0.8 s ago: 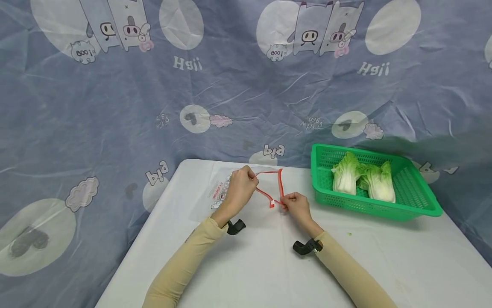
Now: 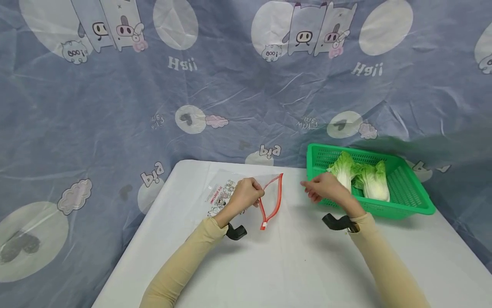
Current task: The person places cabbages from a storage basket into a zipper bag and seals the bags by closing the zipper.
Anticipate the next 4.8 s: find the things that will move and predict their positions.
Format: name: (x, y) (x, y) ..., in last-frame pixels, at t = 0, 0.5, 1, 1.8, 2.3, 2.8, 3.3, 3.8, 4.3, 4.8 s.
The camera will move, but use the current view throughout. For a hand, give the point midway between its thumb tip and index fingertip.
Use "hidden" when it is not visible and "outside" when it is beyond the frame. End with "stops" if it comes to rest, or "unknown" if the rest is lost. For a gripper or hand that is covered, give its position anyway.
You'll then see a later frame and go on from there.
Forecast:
clear zipper bag with red seal: (242, 198) (242, 199) (242, 200) (241, 200) (241, 199) (241, 199) (242, 198) (244, 197) (248, 203) (253, 205)
napa cabbage: (343, 170) (343, 170) (340, 172) (345, 160) (343, 154) (318, 167) (296, 173) (288, 183) (280, 193) (278, 201)
left hand: (268, 192) (270, 195) (271, 197) (270, 196) (269, 194) (270, 193) (268, 191) (270, 188) (273, 185) (270, 182)
right hand: (309, 189) (346, 175) (347, 179) (348, 170) (349, 159) (324, 174) (302, 179) (296, 186) (289, 195) (286, 203)

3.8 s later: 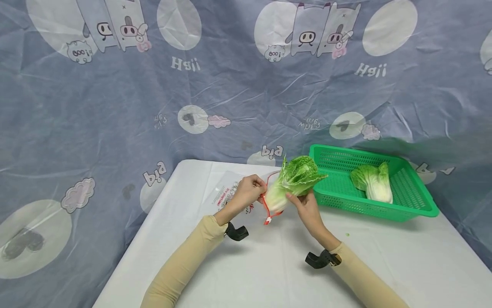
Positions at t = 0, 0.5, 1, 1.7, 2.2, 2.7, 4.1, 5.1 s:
clear zipper bag with red seal: (246, 197) (250, 204) (255, 206) (259, 206) (263, 208) (266, 211) (273, 211) (289, 205)
napa cabbage: (290, 183) (282, 194) (280, 202) (278, 205) (280, 210) (279, 216) (276, 205) (290, 202)
left hand: (272, 188) (275, 186) (272, 183) (278, 186) (288, 192) (290, 196) (275, 185) (269, 219)
right hand: (299, 187) (291, 196) (288, 204) (285, 202) (291, 201) (290, 208) (306, 191) (326, 179)

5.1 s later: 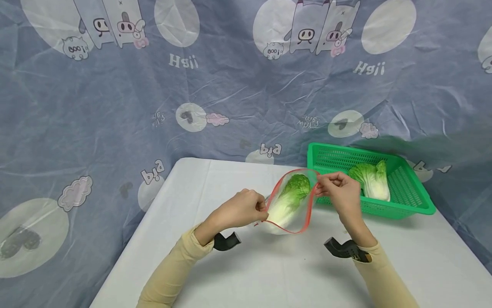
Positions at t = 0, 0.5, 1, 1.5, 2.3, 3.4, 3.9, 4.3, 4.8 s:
clear zipper bag with red seal: (288, 204) (284, 185) (278, 183) (275, 180) (249, 190) (257, 206) stops
napa cabbage: (288, 200) (284, 191) (280, 190) (276, 189) (247, 193) (262, 209) stops
napa cabbage: (373, 181) (373, 181) (373, 181) (373, 181) (373, 181) (373, 181) (373, 181) (372, 178) (392, 149)
left hand: (267, 217) (261, 176) (258, 166) (250, 160) (243, 192) (277, 192) (279, 195) (278, 195) (276, 191)
right hand: (324, 178) (327, 170) (321, 168) (317, 178) (278, 169) (368, 175) (383, 184) (381, 184) (395, 153)

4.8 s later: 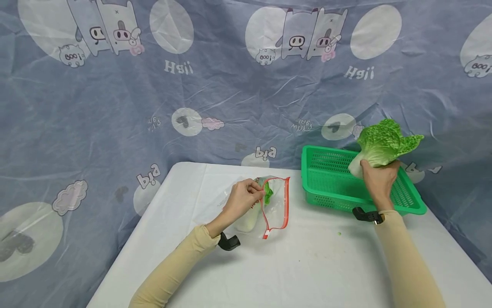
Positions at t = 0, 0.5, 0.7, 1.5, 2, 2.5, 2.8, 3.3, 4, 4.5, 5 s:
clear zipper bag with red seal: (251, 208) (249, 206) (249, 206) (249, 205) (247, 206) (246, 210) (247, 210) (254, 213) (255, 212) (257, 213) (263, 208)
napa cabbage: (254, 210) (253, 208) (253, 208) (252, 207) (247, 215) (244, 219) (243, 220) hidden hidden hidden hidden
napa cabbage: (378, 149) (376, 151) (366, 153) (299, 180) (280, 193) (273, 205) (269, 205) (267, 211) (261, 209) (260, 209) (263, 203)
left hand: (269, 192) (267, 188) (266, 187) (266, 186) (267, 185) (269, 186) (269, 186) (276, 192) (270, 187) (267, 186) (258, 177)
right hand: (385, 154) (380, 158) (370, 158) (298, 188) (285, 199) (279, 210) (275, 208) (274, 204) (274, 207) (290, 197) (296, 186)

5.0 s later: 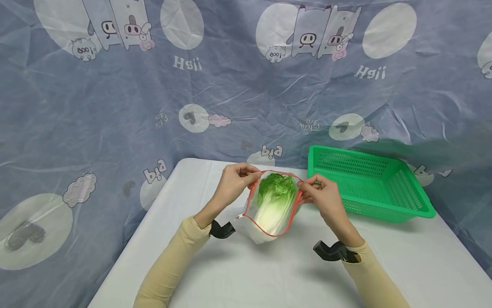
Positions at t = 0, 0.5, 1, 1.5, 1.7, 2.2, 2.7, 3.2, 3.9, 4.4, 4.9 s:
clear zipper bag with red seal: (271, 207) (284, 203) (285, 200) (285, 187) (281, 185) (267, 182) (258, 184) (259, 187) (259, 196) (259, 193) (249, 182)
napa cabbage: hidden hidden hidden (276, 207) (274, 205) (258, 201) (245, 201) (247, 204) (249, 211) (250, 210) (239, 199)
napa cabbage: (274, 202) (285, 197) (289, 196) (288, 183) (283, 180) (265, 178) (258, 181) (261, 186) (269, 196) (266, 190) (252, 179)
left hand: (266, 175) (261, 211) (265, 208) (256, 181) (250, 170) (243, 153) (248, 150) (258, 155) (278, 169) (258, 157) (225, 142)
right hand: (304, 185) (316, 177) (324, 174) (333, 172) (333, 173) (318, 177) (307, 188) (310, 182) (280, 172) (285, 177) (305, 178)

